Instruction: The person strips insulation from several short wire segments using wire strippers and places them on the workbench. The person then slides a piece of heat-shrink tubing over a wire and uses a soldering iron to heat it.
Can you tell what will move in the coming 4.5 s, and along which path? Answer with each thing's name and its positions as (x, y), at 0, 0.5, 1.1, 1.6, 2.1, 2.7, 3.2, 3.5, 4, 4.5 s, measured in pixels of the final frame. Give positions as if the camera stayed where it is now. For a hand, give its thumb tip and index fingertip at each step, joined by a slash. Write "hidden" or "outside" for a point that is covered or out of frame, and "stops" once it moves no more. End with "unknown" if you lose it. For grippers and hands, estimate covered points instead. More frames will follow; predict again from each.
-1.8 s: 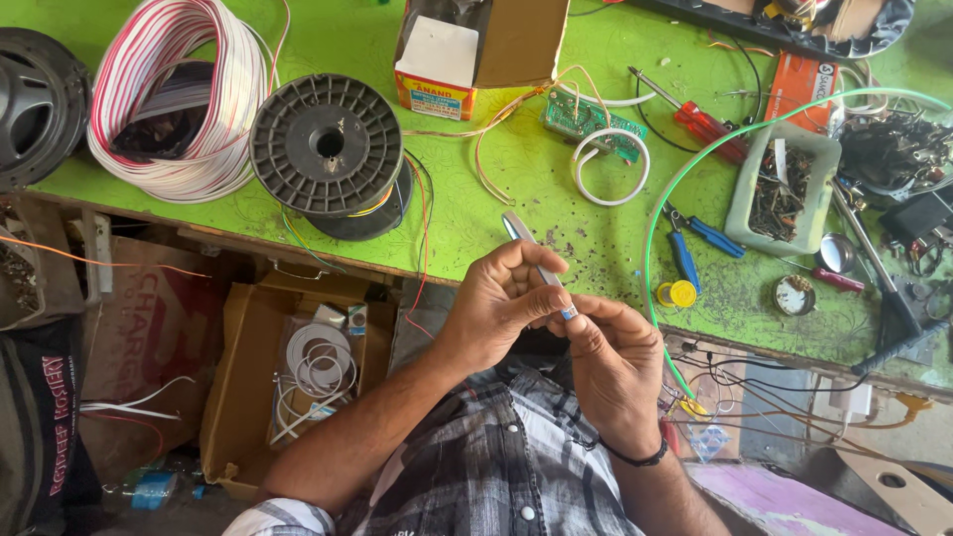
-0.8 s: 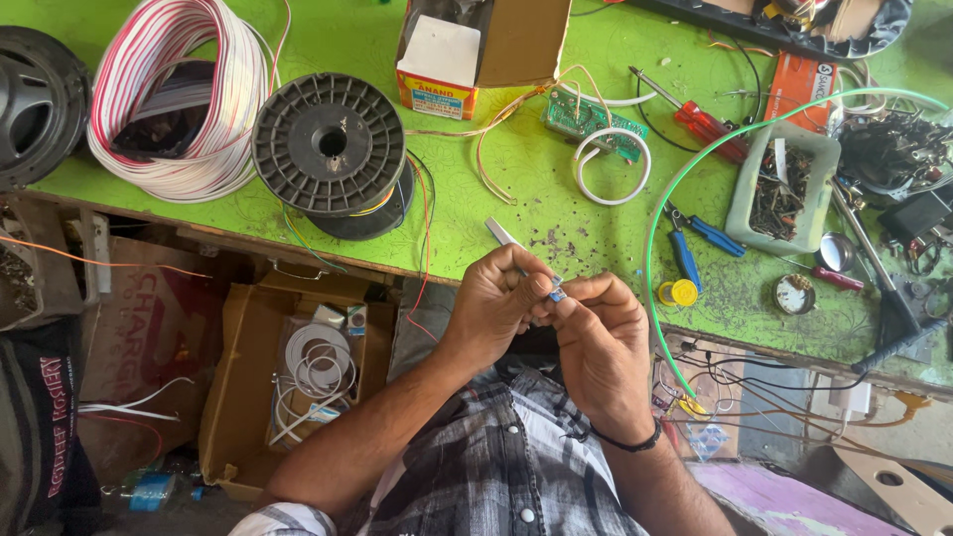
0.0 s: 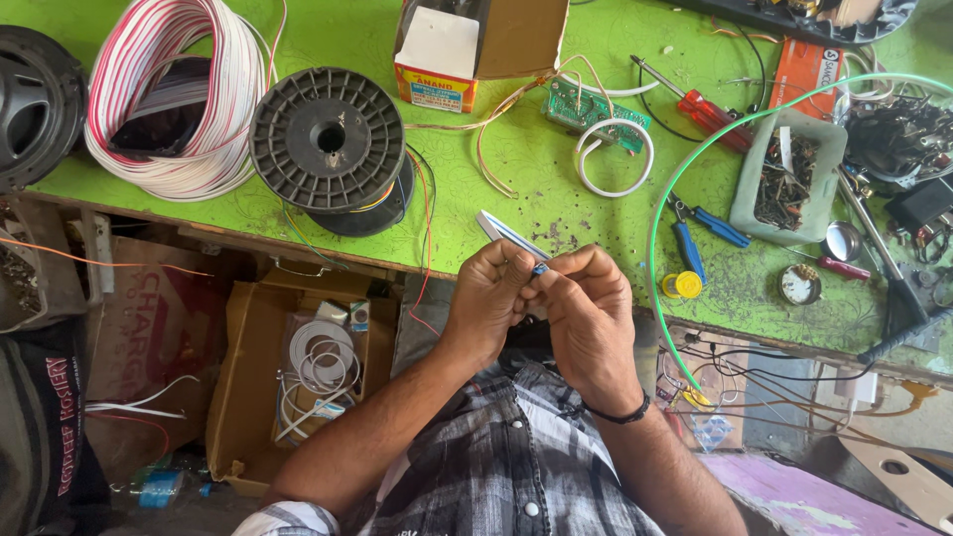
blue and white flexible strip: (511, 240) (516, 241) (542, 263) (546, 229) (550, 197) (595, 122) (586, 130) stops
thin red and black wires: (427, 250) (427, 250) (427, 250) (427, 250) (427, 250) (427, 250) (427, 250) (427, 250) (458, 293) (493, 338)
left hand: (526, 254)/(528, 276) (538, 263)/(538, 268) (571, 274)/(567, 236) (566, 193)/(573, 165) (593, 160)/(546, 66) (548, 168)/(533, 159) (551, 172)/(536, 164) (526, 291)/(512, 284) (482, 311)/(495, 332) (474, 329)/(470, 342)
right hand: (550, 273)/(556, 273) (559, 282)/(563, 282) (559, 332)/(564, 313) (559, 360)/(563, 306) (558, 279)/(560, 245) (547, 229)/(563, 212) (550, 231)/(560, 203) (574, 227)/(586, 206) (476, 373)/(491, 311) (619, 353)/(604, 327)

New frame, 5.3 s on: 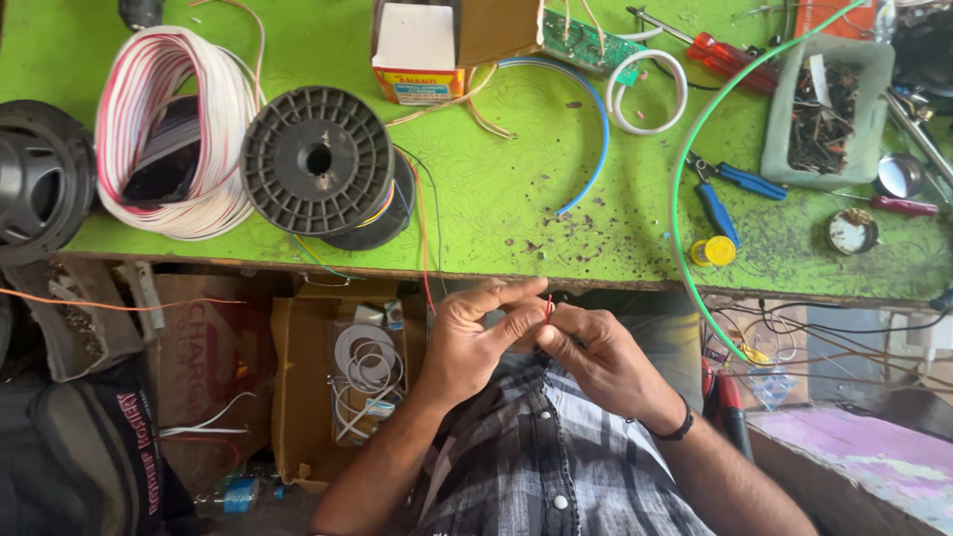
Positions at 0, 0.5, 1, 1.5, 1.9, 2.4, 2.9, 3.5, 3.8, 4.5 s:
blue-handled wire strippers: (719, 186) (719, 186) (719, 186) (719, 186) (719, 186) (719, 186) (720, 175) (719, 201) (537, 302) (539, 312)
thin red and black wires: (548, 308) (542, 318) (461, 293) (440, 320) (483, 299) (493, 317) (502, 284) (499, 263) (503, 281) (511, 297)
left hand: (537, 313)/(541, 289) (539, 328)/(537, 312) (379, 284)/(362, 268) (364, 274)/(354, 256) (497, 263)/(498, 256) (504, 329)/(492, 314) (486, 302)/(487, 312) (497, 274)/(499, 280) (505, 289)/(507, 297) (508, 301)/(516, 304)
right hand: (536, 335)/(521, 342) (527, 344)/(530, 358) (529, 311)/(513, 310) (512, 317)/(494, 307) (518, 357)/(489, 352) (509, 323)/(507, 310) (697, 194)/(744, 143) (760, 179)/(737, 168) (533, 322)/(523, 280) (527, 320)/(511, 296)

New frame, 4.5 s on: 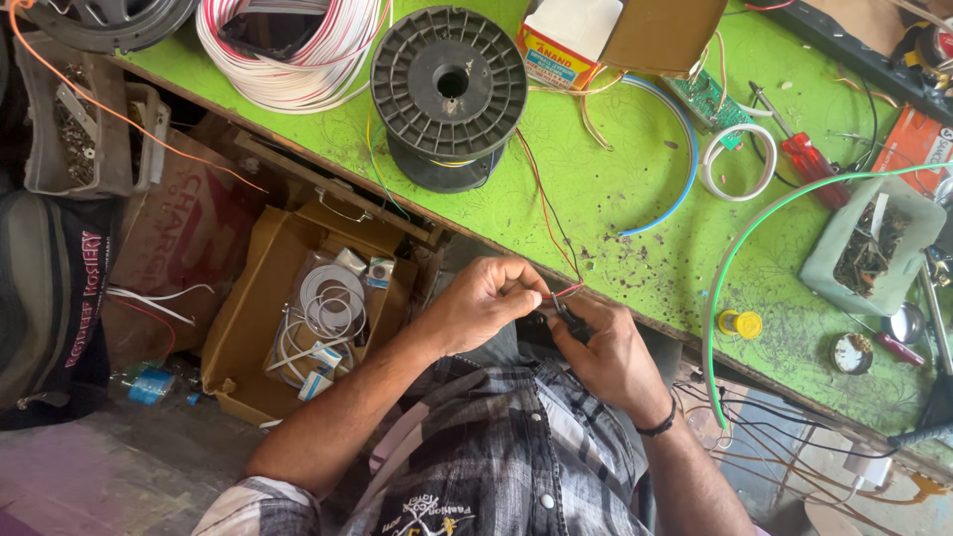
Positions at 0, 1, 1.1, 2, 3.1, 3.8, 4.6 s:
blue-handled wire strippers: (569, 319) (606, 312) (633, 325) (808, 481) (659, 340) (623, 332) (608, 328)
black plastic wire spool: (450, 83) (450, 83) (450, 83) (469, 1) stops
thin red and black wires: (554, 295) (559, 238) (583, 270) (646, 289) (608, 313) (583, 299) (572, 299)
left hand: (536, 298)/(540, 304) (427, 51)/(425, 34) (543, 121)/(544, 111) outside (603, 313)/(608, 311) (581, 296)/(585, 297) (565, 303)/(580, 294)
right hand: (550, 323)/(543, 295) (587, 305)/(602, 306) (610, 316)/(613, 312) (762, 485)/(758, 473) (605, 322)/(614, 312) (584, 319)/(586, 320) (568, 319)/(567, 315)

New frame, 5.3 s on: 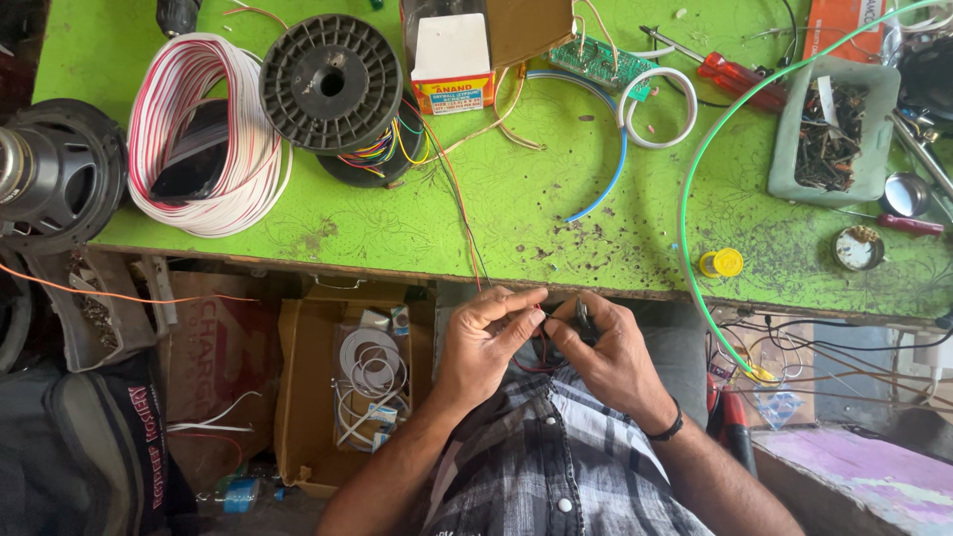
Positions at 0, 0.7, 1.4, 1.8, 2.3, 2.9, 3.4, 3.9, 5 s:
blue-handled wire strippers: (584, 320) (591, 315) (583, 319) (568, 307) (554, 295) (542, 296) (546, 282) (641, 241) (540, 292)
thin red and black wires: (542, 320) (541, 314) (541, 315) (490, 282) (444, 281) (439, 278) (437, 275) (418, 292) (427, 282)
left hand: (540, 315)/(545, 293) (533, 308)/(537, 296) (537, 320)/(543, 303) (433, 260)/(428, 248) (368, 269)/(364, 259) (371, 266)/(365, 254) (363, 271)/(356, 259) (335, 285)/(327, 271) (337, 278)/(330, 266)
right hand: (550, 327)/(557, 328) (551, 320)/(558, 315) (539, 330)/(548, 315) (530, 311)/(531, 311) (520, 292)/(519, 265) (503, 301)/(501, 291) (512, 286)/(513, 274) (693, 196)/(668, 194) (506, 298)/(511, 289)

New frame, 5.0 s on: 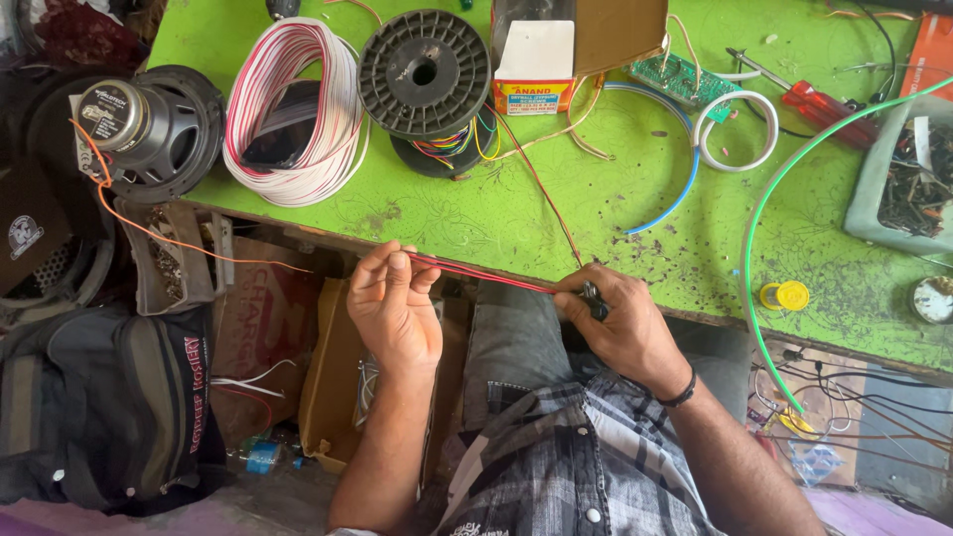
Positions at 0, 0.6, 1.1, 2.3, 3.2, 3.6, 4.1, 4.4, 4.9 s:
blue-handled wire strippers: (593, 299) (580, 316) (609, 316) (590, 350) (604, 278) (709, 320) (892, 416) (896, 463) (648, 311)
black plastic wire spool: (424, 73) (424, 73) (424, 73) (424, 73) (424, 73) (424, 73) (435, 84) (448, 70) (444, 87)
thin red and black wires: (482, 274) (538, 311) (550, 322) (569, 327) (562, 226) (595, 229) (656, 248) (678, 257) (599, 290)
left hand: (398, 258)/(392, 246) (535, 313)/(518, 277) (543, 328)/(539, 327) (555, 335)/(555, 334) (485, 194)/(486, 193) (454, 125)/(454, 123) (477, 100)/(480, 101) (412, 81)/(412, 88) (594, 295)/(600, 290)
right hand: (557, 301)/(563, 292) (553, 321)/(556, 307) (579, 318)/(578, 312) (568, 369)/(574, 353) (582, 313)/(559, 290) (668, 298)/(671, 292) (868, 401)/(861, 385) outside (614, 299)/(612, 301)

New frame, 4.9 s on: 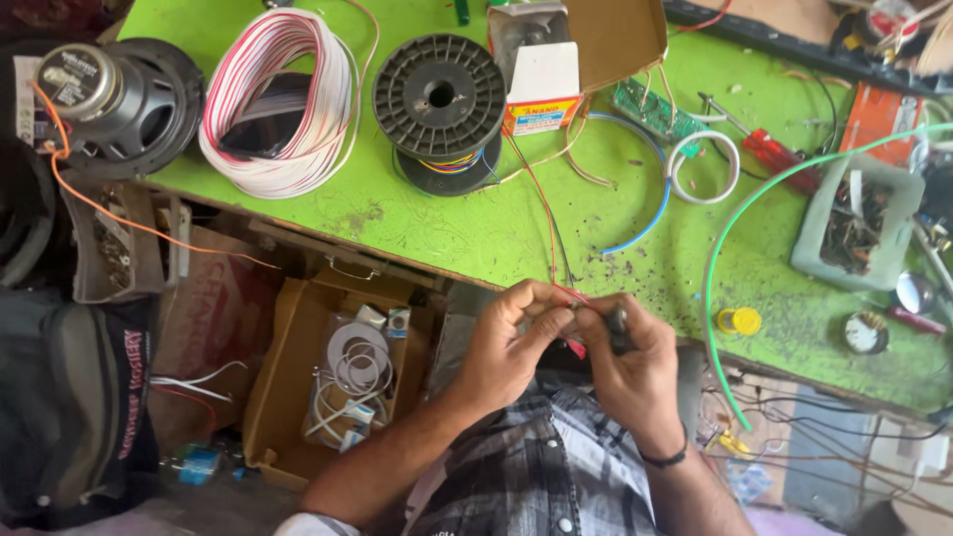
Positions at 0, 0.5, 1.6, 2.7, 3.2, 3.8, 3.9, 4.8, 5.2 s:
blue-handled wire strippers: (618, 328) (572, 347) (582, 356) (577, 359) (591, 334) (558, 306) (553, 306) (602, 310) (547, 338)
thin red and black wires: (573, 305) (547, 304) (551, 313) (546, 323) (457, 279) (447, 272) (441, 270) (426, 271) (486, 288)
left hand: (569, 309)/(575, 305) (542, 316)/(544, 302) (552, 324)/(551, 297) (532, 317)/(540, 296) (395, 242)/(386, 215) (350, 223)/(337, 199) (349, 226)/(338, 205) (363, 239)/(352, 214) (447, 255)/(442, 232)
right hand: (587, 315)/(584, 317) (542, 335)/(551, 326) (555, 347)/(557, 341) (547, 344)/(550, 330) (551, 317)/(559, 284) (517, 295)/(519, 290) (514, 295)/(517, 290) (565, 278)/(573, 260) (504, 316)/(512, 297)

